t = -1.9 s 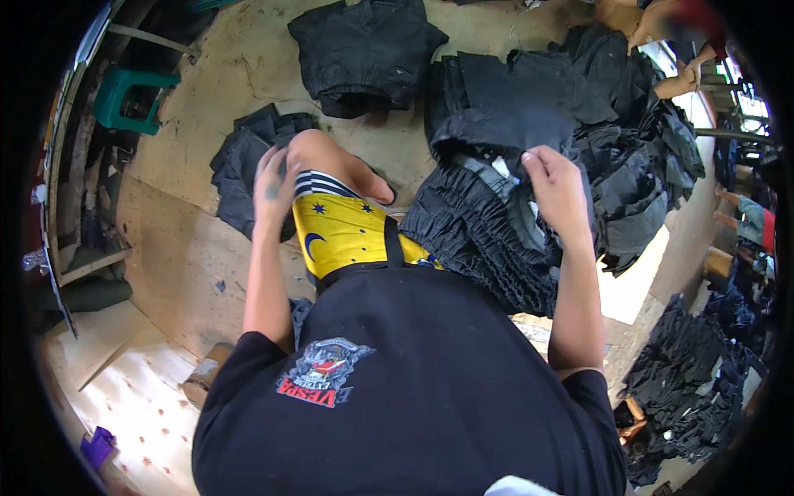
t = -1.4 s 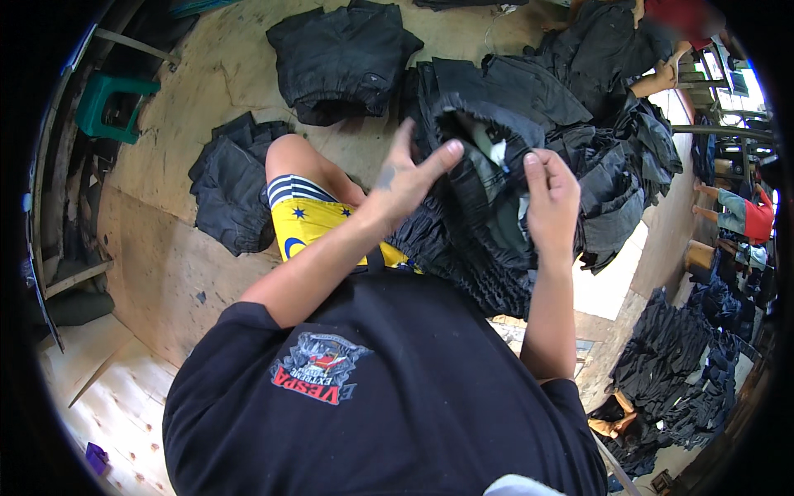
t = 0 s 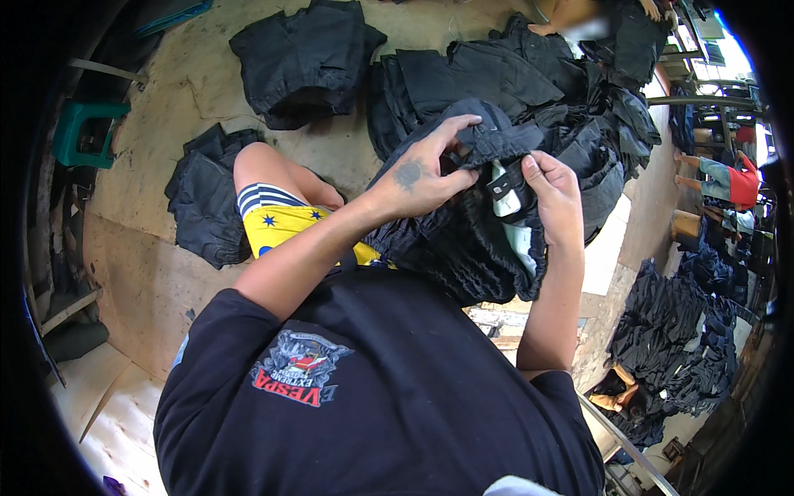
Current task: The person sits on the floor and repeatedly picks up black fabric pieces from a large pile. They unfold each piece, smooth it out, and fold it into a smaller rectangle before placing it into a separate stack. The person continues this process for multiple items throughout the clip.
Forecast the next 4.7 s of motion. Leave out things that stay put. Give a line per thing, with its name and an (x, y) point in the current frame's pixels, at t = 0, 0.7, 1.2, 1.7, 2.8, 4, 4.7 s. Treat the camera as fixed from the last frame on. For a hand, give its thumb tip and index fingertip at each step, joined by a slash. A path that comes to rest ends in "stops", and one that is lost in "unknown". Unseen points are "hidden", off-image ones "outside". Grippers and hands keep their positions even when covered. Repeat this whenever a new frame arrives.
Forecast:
black elastic-waist shorts: (478, 186) (343, 92) (201, 192) stops
black elastic-waist shorts: hidden (439, 192) (439, 192) (439, 192) (469, 122) (488, 190) (389, 19)
left hand: (472, 179)/(476, 125) (263, 79)/(290, 68) (224, 251)/(227, 252) (283, 116)/(275, 106) (421, 64)/(458, 73) (471, 159)/(464, 111) (325, 0)/outside
right hand: (519, 157)/(506, 162) (499, 151)/(488, 121) (446, 233)/(465, 198) (470, 186)/(470, 169) (439, 144)/(434, 111) (543, 167)/(529, 163) (430, 202)/(425, 165)

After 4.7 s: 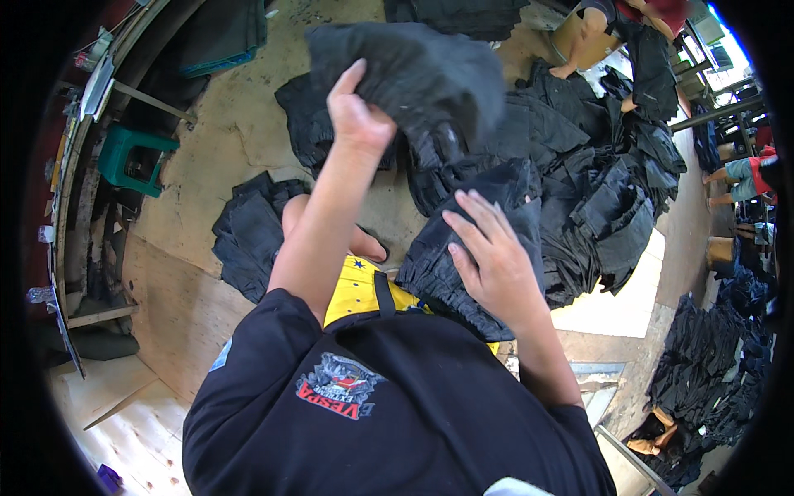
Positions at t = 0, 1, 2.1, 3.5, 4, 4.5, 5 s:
black elastic-waist shorts: (416, 84) (350, 114) hidden hidden hidden hidden hidden
black elastic-waist shorts: (471, 242) (483, 232) (344, 91) (352, 112) (352, 112) hidden hidden
black elastic-waist shorts: hidden hidden (488, 238) (519, 215) (470, 183) (346, 76) (355, 101)
left hand: (360, 68)/(384, 54) (462, 219)/(436, 168) (320, 142)/(325, 143) (472, 175)/(456, 143) (461, 151)/(476, 153) (314, 102)/(321, 101) (496, 213)/(489, 184)
right hand: (457, 250)/(452, 218) (487, 234)/(487, 237) (431, 286)/(446, 253) (561, 214)/(547, 202) (469, 223)/(472, 186) (556, 233)/(547, 225) (521, 206)/(512, 208)

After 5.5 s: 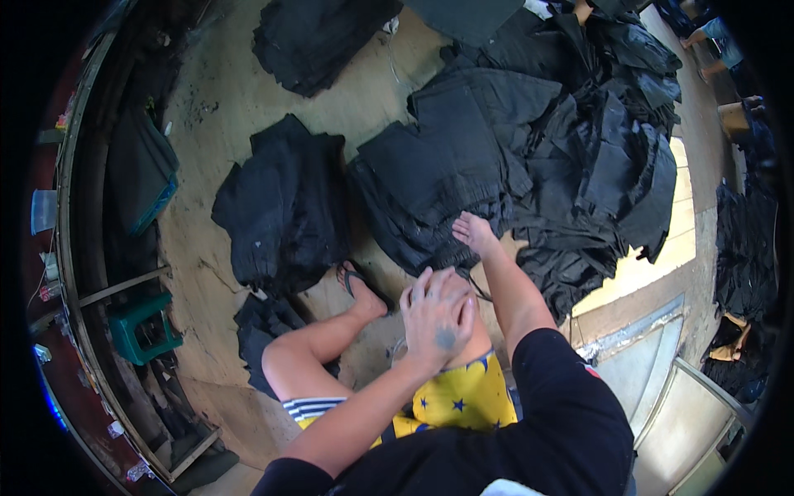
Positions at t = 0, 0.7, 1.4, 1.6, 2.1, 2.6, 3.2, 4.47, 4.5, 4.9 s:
black drawstring shorts: (434, 180) (436, 164) (440, 196) (435, 215) (435, 215) (435, 215) hidden hidden hidden hidden
dark gray flat board: (465, 12) (465, 12) (465, 12) (465, 12) outside (477, 106) (389, 374) (323, 356) (319, 359) (311, 367)
left hand: (467, 303)/(464, 290) (449, 304)/(450, 288) (453, 303)/(453, 288) (456, 302)/(457, 286) (465, 297)/(465, 283) (432, 303)/(446, 290) (261, 394)/(252, 366) (470, 422)/(381, 369) (468, 425)/(382, 374) (425, 418)/(293, 342)
right hand: (461, 212)/(456, 217) (436, 198)/(439, 203) (440, 245)/(452, 261) (488, 120)/(474, 131) (485, 10)/(482, 7) (490, 226)/(480, 180) (521, 388)/(479, 347) (503, 416)/(450, 355) (506, 419)/(451, 356) (496, 431)/(451, 362)

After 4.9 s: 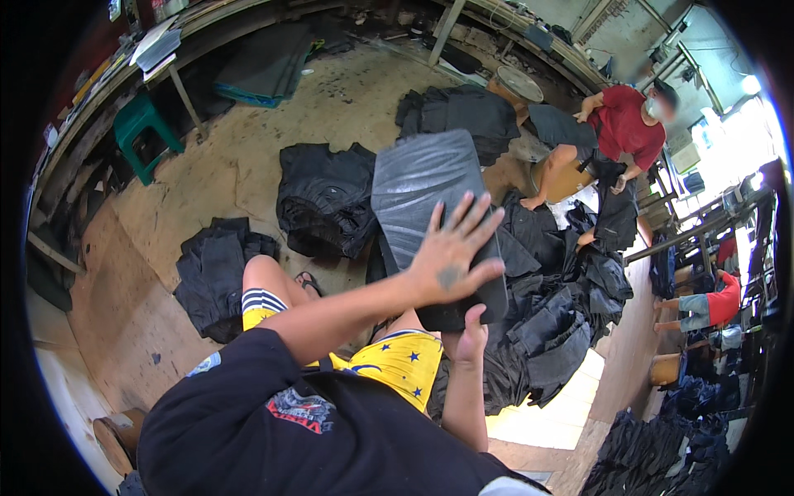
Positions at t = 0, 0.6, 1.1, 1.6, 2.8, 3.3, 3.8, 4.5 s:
dark gray flat board: (437, 223) (439, 243) (420, 251) (442, 253) (397, 257) (386, 233) (387, 238) (423, 262)
left hand: (489, 251)/(483, 197) (420, 177)/(408, 163) (356, 205)/(360, 195) (399, 225)/(403, 196) (305, 182)/(323, 196) (344, 224)/(346, 217) (323, 191)/(328, 191) (352, 211)/(382, 220)
right hand: (484, 310)/(465, 282) (466, 329)/(454, 291) (469, 324)/(476, 306) (453, 311)/(462, 305) (442, 343)/(445, 314) (437, 314)/(442, 295) (461, 306)/(479, 292) (401, 299)/(389, 266)

